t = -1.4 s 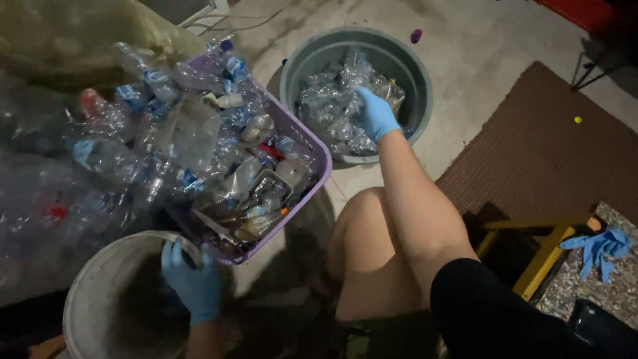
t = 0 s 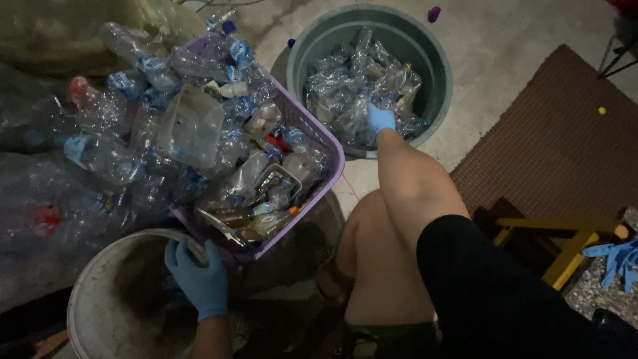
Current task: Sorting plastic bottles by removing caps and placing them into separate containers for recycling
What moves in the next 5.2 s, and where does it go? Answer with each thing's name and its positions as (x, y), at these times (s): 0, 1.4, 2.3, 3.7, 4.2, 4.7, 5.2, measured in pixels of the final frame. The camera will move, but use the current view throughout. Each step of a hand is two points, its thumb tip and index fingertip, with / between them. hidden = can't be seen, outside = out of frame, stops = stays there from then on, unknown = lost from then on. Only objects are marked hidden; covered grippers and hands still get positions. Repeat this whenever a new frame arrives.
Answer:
clear bottle with blue-green label: (305, 155) (295, 152) (174, 260) (138, 304) (128, 316) (136, 298) (124, 321)
dark-handled scissors: (224, 228) (224, 228) hidden (218, 226) (222, 231) outside (180, 352)
blue-green plastic label: (293, 138) hidden (152, 254) (111, 309) (101, 321) (107, 294) (96, 319)
left hand: (208, 244)/(187, 240) (210, 240)/(190, 237) (173, 242)/(164, 239) (119, 290)/(117, 285) (91, 317)/(103, 292) (96, 304)/(99, 283) (91, 313)/(86, 314)
right hand: (369, 105)/(376, 115) (298, 140)/(304, 140) (170, 290)/(168, 218) (236, 243)/(242, 217) (220, 239)/(222, 223) (190, 347)/(192, 346) (192, 344)/(189, 345)

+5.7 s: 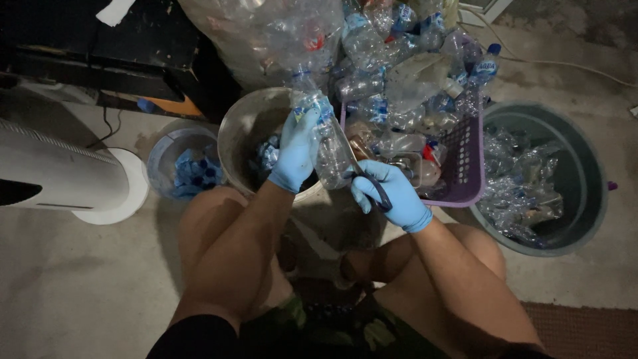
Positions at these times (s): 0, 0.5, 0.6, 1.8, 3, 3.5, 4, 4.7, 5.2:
clear bottle with blue-green label: (323, 130) (318, 129) (318, 128) (320, 127) (365, 131) (363, 136) (359, 141) stops
dark-handled scissors: (358, 170) (373, 151) (376, 152) (365, 159) hidden hidden hidden hidden hidden
blue-green plastic label: (315, 110) (312, 112) (313, 111) (311, 111) (365, 131) (362, 128) (360, 128) (361, 129) (352, 133)
left hand: (315, 109)/(312, 104) (311, 103)/(312, 102) (310, 103)/(312, 101) (317, 106)/(312, 96) (359, 141)/(352, 139) (350, 135)/(346, 133) (337, 127)/(339, 124) (339, 129)/(337, 125) (334, 124)/(331, 121)
right hand: (353, 179)/(346, 176) (363, 165)/(361, 154) (367, 162)/(369, 153) (377, 181)/(379, 180) (349, 156)/(388, 108) (349, 156)/(388, 111) (352, 152)/(381, 111) (351, 157)/(366, 131) (354, 161)/(359, 137)

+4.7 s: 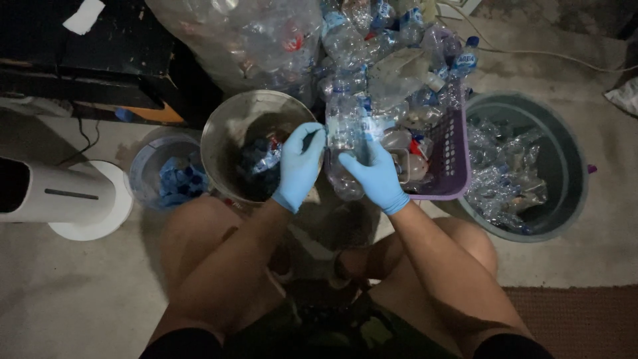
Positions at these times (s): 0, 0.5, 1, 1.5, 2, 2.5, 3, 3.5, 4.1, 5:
clear bottle with blue-green label: (345, 140) (341, 141) (343, 139) (339, 135) (342, 135) (335, 143) (335, 131) (340, 134) (348, 137) (327, 166)
blue-green plastic label: (346, 130) (338, 133) (330, 129) (326, 132) (328, 130) (325, 138) (325, 131) (321, 137) (276, 152) hidden
left hand: (324, 131)/(322, 127) (319, 126)/(315, 123) (319, 124)/(316, 121) (320, 127)/(318, 124) (322, 126)/(318, 120) (316, 125)/(320, 122) (320, 128)/(318, 120) (324, 134)/(320, 124) (282, 151)/(280, 148) (290, 134)/(345, 105)
right hand: (338, 158)/(352, 131) (341, 161)/(345, 137) (350, 148)/(354, 129) (332, 160)/(358, 116) (339, 157)/(359, 113) (343, 162)/(349, 124) (352, 144)/(358, 115) (331, 161)/(352, 119) (338, 157)/(361, 125) (336, 184)/(319, 174)

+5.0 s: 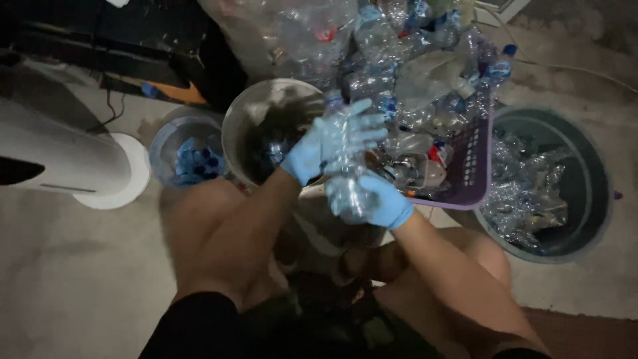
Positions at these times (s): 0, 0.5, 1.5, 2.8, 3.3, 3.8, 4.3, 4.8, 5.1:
clear bottle with blue-green label: (345, 160) (350, 157) (350, 149) (338, 137) (329, 148) (329, 145) (376, 119) (582, 121) (575, 175)
left hand: (313, 122)/(371, 99) (367, 128)/(365, 117) (378, 127)/(362, 120) (356, 120)/(340, 116) (343, 126)/(330, 125) (342, 123)/(328, 123) (362, 112)/(341, 98) (368, 163)/(363, 142) (364, 161)/(362, 144)
right hand: (352, 178)/(337, 166) (338, 191)/(337, 180) (331, 172)/(331, 173) (333, 167)/(343, 159) (339, 175)/(347, 160) (340, 177)/(350, 155) (367, 149)/(378, 136) (556, 130)/(554, 133) (563, 182)/(547, 184)

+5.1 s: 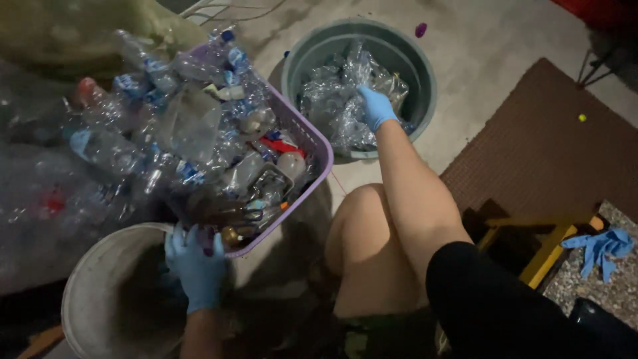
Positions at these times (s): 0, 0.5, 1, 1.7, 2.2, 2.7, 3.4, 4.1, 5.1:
clear bottle with blue-green label: (358, 72) (363, 109) (355, 113) hidden hidden hidden hidden hidden hidden
small clear AQUA bottle: (240, 68) (240, 68) (240, 68) (258, 83) (256, 67) (239, 90) (198, 263) (233, 291) (232, 268)
blue bottle cap: (227, 36) (227, 36) (227, 36) hidden hidden (205, 60) (124, 269) (157, 296) (156, 297)
left hand: (215, 236)/(199, 228) (216, 233)/(201, 227) (216, 228)/(202, 226) (220, 228)/(202, 221) (223, 227)/(204, 214) (216, 229)/(203, 221) (137, 277)/(130, 260) (148, 300)/(151, 273) (152, 308)/(147, 289)
right hand: (358, 85)/(356, 93) (372, 113)/(372, 114) (365, 88)/(379, 91) (252, 100)/(269, 75) (241, 71)/(247, 71) (231, 103)/(235, 98) (196, 299)/(184, 279) (232, 321)/(193, 320) (230, 312)/(194, 284)

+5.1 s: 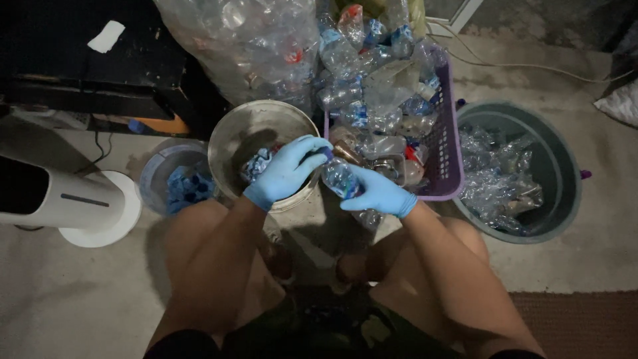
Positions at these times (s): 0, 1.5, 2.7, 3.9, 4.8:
small clear AQUA bottle: (348, 187) (346, 174) (290, 168) (339, 152) (333, 153)
left hand: (327, 156)/(331, 144) (321, 156)/(329, 138) (164, 169)/(158, 167) (351, 135)/(344, 131) (342, 128)/(336, 127)
right hand: (340, 208)/(332, 171) (344, 198)/(349, 151) (288, 198)/(287, 148) (325, 185)/(334, 167) (322, 187)/(331, 165)

